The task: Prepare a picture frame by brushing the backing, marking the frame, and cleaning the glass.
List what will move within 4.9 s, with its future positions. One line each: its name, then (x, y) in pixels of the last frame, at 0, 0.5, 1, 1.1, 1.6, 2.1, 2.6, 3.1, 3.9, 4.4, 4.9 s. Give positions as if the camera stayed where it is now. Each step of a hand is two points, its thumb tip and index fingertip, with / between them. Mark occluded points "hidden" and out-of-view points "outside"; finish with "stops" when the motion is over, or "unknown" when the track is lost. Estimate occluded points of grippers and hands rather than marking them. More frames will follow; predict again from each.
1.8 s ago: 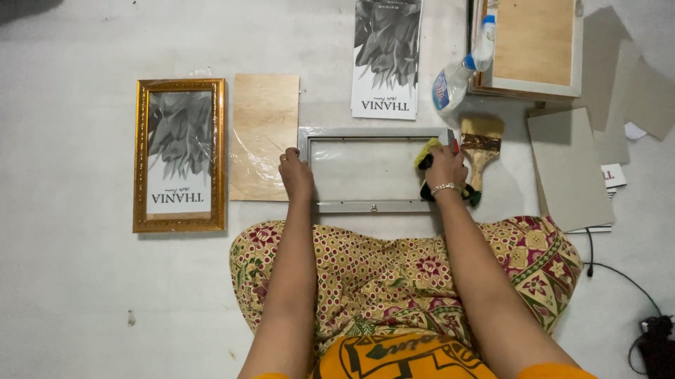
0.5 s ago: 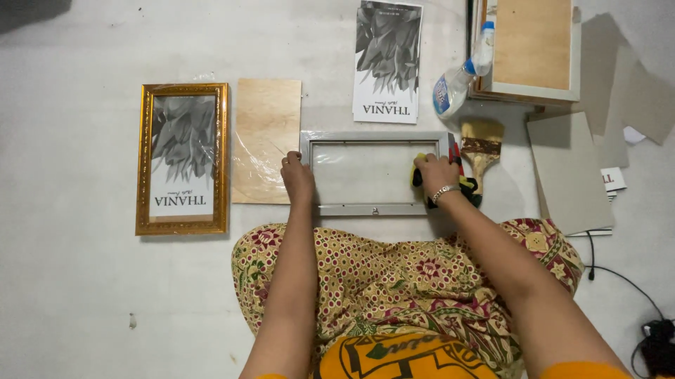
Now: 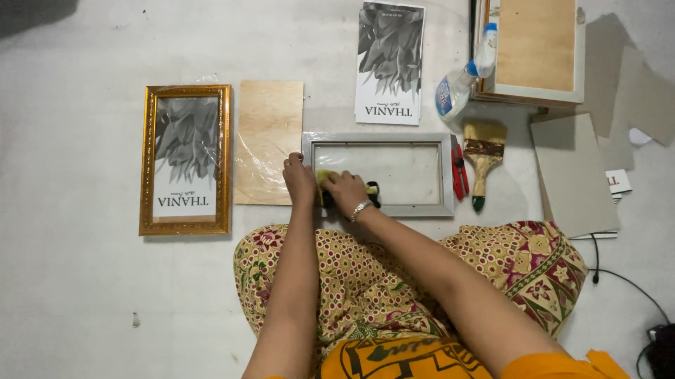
yellow and black cleaning cloth: (344, 191) (402, 189) (415, 191) (396, 189) (342, 195) (447, 193) (371, 191) (355, 187) (405, 190) (344, 194) (445, 199)
right hand: (336, 188)/(326, 183) (396, 188)/(382, 182) (406, 189)/(391, 181) (387, 190)/(374, 180) (335, 191)/(324, 187) (439, 188)/(426, 185) (368, 190)/(354, 184) (351, 196)/(340, 190) (400, 196)/(387, 188) (336, 201)/(328, 191) (437, 197)/(424, 186)

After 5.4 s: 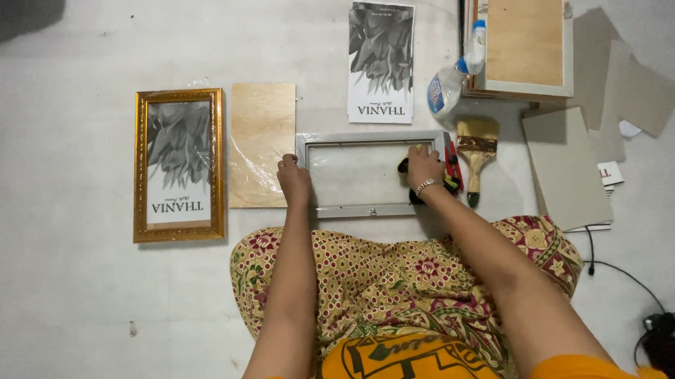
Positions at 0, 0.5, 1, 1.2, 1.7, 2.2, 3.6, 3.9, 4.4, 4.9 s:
yellow and black cleaning cloth: (424, 177) (424, 175) (398, 195) (397, 180) (364, 200) (367, 166) (340, 179) (341, 192) (336, 167) (339, 183)
right hand: (416, 168)/(414, 156) (416, 173)/(410, 160) (398, 203)/(384, 187) (398, 186)/(383, 172) (365, 205)/(351, 197) (364, 174)/(352, 160) (337, 186)/(322, 174) (337, 201)/(322, 190) (330, 175)/(317, 162) (329, 189)/(319, 180)

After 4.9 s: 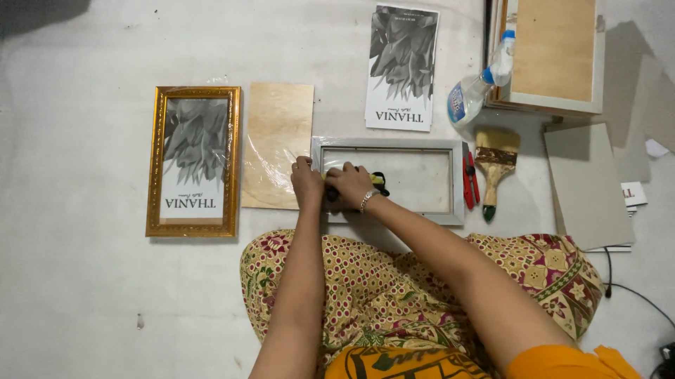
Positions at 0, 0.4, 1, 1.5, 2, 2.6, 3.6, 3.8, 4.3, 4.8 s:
yellow and black cleaning cloth: (350, 187) (348, 168) (371, 162) (391, 186) (404, 204) (413, 185) (430, 204) (428, 174) (434, 206) (436, 169)
right hand: (339, 193)/(330, 184) (345, 178)/(331, 164) (372, 169)/(356, 156) (397, 192)/(376, 178) (411, 210)/(387, 196) (417, 189)/(401, 179) (434, 201)/(422, 188) (431, 170)/(423, 157) (436, 205)/(430, 190) (440, 163)/(443, 149)

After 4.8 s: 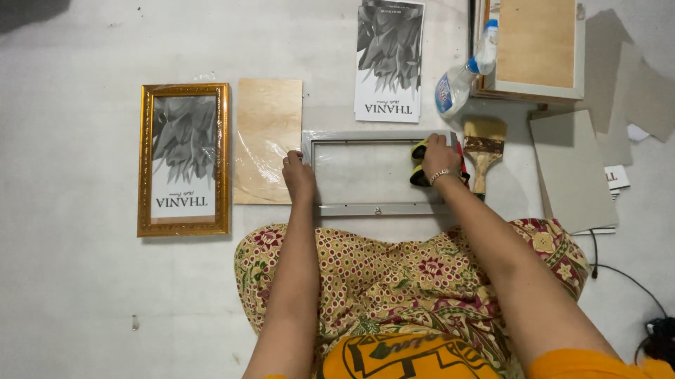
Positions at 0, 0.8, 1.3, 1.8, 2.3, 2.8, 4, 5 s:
yellow and black cleaning cloth: (428, 163) (426, 166) (423, 204) (405, 167) (391, 179) (366, 198) (352, 159) (345, 172)
right hand: (432, 157)/(434, 143) (426, 163)/(431, 151) (427, 200)/(419, 187) (405, 165)/(403, 148) (387, 180)/(382, 166) (362, 198)/(354, 184) (346, 160)/(333, 152) (335, 176)/(326, 169)

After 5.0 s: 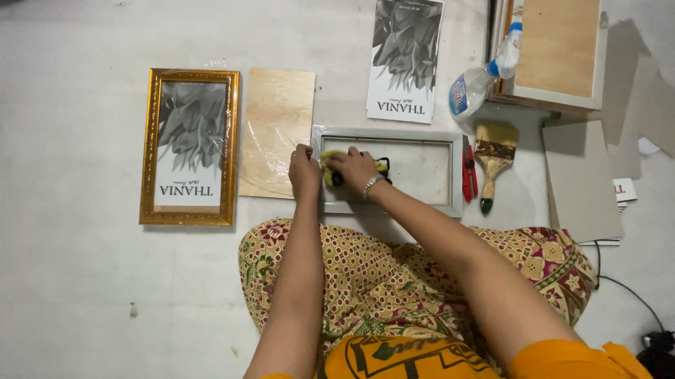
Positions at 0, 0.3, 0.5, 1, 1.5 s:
yellow and black cleaning cloth: (348, 169) (351, 187) (352, 170) (352, 182) (352, 145)
right hand: (337, 173)/(329, 165) (335, 200)/(332, 190) (334, 178)/(330, 170) (338, 196)/(331, 184) (337, 149)/(330, 140)

